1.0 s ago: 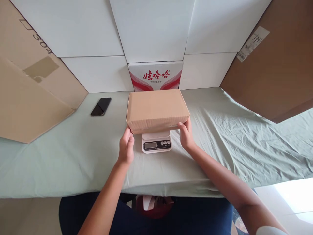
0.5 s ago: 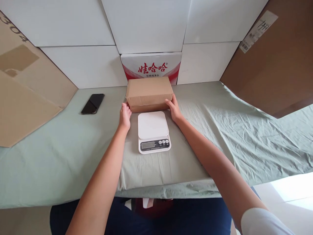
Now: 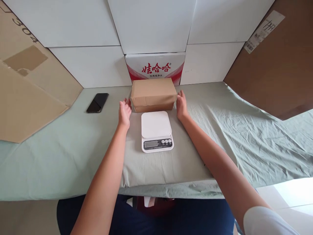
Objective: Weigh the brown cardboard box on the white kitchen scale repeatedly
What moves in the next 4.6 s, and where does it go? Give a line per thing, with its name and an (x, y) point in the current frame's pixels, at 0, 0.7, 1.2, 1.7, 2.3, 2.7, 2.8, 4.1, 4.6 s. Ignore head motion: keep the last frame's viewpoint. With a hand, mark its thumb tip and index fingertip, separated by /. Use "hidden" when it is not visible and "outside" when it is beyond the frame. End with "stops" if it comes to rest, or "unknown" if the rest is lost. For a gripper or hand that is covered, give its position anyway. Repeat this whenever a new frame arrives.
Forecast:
brown cardboard box: (154, 95) (154, 95) (154, 95) (154, 95) (154, 95) (153, 95) (153, 94) (156, 112) (156, 114)
left hand: (119, 100)/(129, 96) (112, 101)/(123, 97) (114, 101)/(123, 97) (114, 101)/(124, 97) (126, 101)/(134, 97) (129, 101)/(135, 97) (128, 101)/(134, 97) (122, 140)/(129, 120) (123, 143)/(129, 122)
right hand: (175, 97)/(176, 89) (186, 94)/(187, 89) (186, 94)/(186, 89) (187, 94)/(187, 89) (178, 95)/(176, 88) (172, 97)/(171, 87) (171, 98)/(172, 86) (181, 128)/(185, 109) (182, 128)/(186, 109)

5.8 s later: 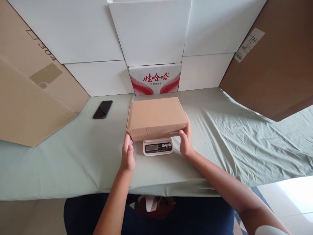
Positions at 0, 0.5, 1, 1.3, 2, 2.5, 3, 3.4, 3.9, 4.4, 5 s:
brown cardboard box: (156, 118) (157, 118) (157, 118) (157, 118) (157, 118) (155, 101) stops
left hand: (130, 145)/(133, 127) (120, 144)/(120, 126) (127, 144)/(133, 126) (127, 144)/(133, 127) (126, 143)/(133, 127) (124, 123)/(132, 109) (131, 109)/(137, 104) (116, 109)/(126, 103) (122, 108)/(133, 103) (126, 107)/(138, 104) (128, 108)/(139, 103)

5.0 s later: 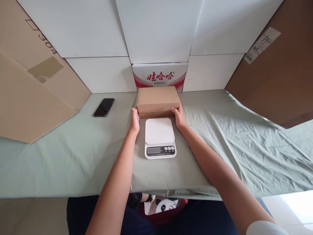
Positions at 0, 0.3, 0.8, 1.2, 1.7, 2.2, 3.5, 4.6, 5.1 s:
brown cardboard box: (158, 102) (158, 102) (158, 101) (157, 118) (159, 120) stops
left hand: (130, 107)/(142, 103) (130, 107)/(141, 103) (127, 112)/(138, 103) (120, 148)/(131, 124) (124, 147)/(134, 126) (124, 146)/(135, 126) (106, 147)/(122, 124) (109, 148)/(124, 124) (110, 148)/(125, 124)
right hand: (172, 109)/(173, 98) (172, 109)/(173, 97) (172, 112)/(182, 93) (177, 138)/(190, 113) (180, 136)/(189, 115) (180, 137)/(190, 116) (195, 127)/(198, 111) (195, 126)/(196, 113) (195, 126)/(195, 113)

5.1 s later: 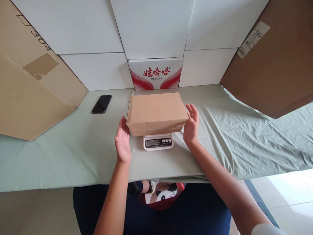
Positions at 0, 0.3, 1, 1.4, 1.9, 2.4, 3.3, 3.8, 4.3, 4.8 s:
brown cardboard box: (157, 114) (157, 114) (157, 114) (158, 114) (154, 87) (155, 98) (155, 97) (156, 97) (156, 95) (157, 107)
left hand: (110, 139)/(123, 118) (112, 138)/(123, 118) (117, 137)/(126, 118) (126, 138)/(135, 121) (125, 104)/(133, 95) (134, 103)/(139, 100) (133, 103)/(138, 99) (133, 103)/(139, 98) (133, 103)/(138, 98) (130, 133)/(132, 115)
right hand: (190, 118)/(190, 106) (190, 118)/(189, 105) (189, 117)/(188, 106) (184, 121)/(182, 108) (176, 97)/(177, 84) (175, 96)/(173, 91) (172, 97)/(173, 91) (170, 98)/(170, 92) (171, 99)/(172, 89) (178, 122)/(179, 105)

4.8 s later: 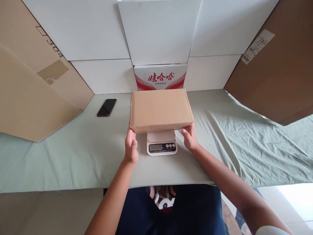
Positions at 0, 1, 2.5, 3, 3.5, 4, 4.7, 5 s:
brown cardboard box: (161, 111) (163, 118) (163, 119) (161, 113) (159, 100) stops
left hand: (134, 137)/(137, 119) (136, 142)/(138, 125) (131, 142)/(133, 122) (131, 135)/(135, 118) (136, 106)/(142, 102) (130, 107)/(131, 100) (137, 110)/(138, 102) (140, 112)/(143, 103)
right hand: (182, 127)/(184, 110) (184, 132)/(185, 114) (189, 127)/(190, 111) (185, 121)/(184, 109) (173, 102)/(175, 93) (179, 102)/(181, 95) (176, 103)/(175, 97) (174, 105)/(172, 100)

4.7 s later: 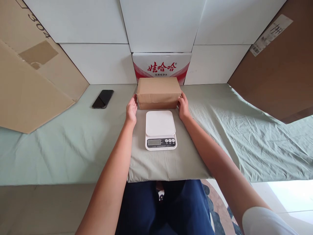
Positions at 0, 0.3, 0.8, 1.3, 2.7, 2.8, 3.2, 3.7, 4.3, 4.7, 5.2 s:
brown cardboard box: (158, 93) (159, 93) (158, 93) (158, 90) (163, 110) stops
left hand: (135, 103)/(137, 94) (139, 105)/(142, 95) (139, 106)/(143, 96) (140, 103)/(142, 94) (134, 134)/(136, 118) (134, 134)/(136, 118) (135, 134)/(135, 117) (135, 134)/(135, 118) (131, 133)/(128, 116) (131, 133)/(128, 116) (131, 133)/(131, 116)
right hand: (178, 97)/(177, 90) (175, 99)/(173, 94) (173, 100)/(174, 89) (171, 101)/(175, 87) (181, 127)/(187, 109) (181, 127)/(187, 109) (182, 128)/(187, 110) (182, 127)/(188, 110) (187, 123)/(194, 107) (187, 123)/(192, 108) (187, 124)/(190, 108)

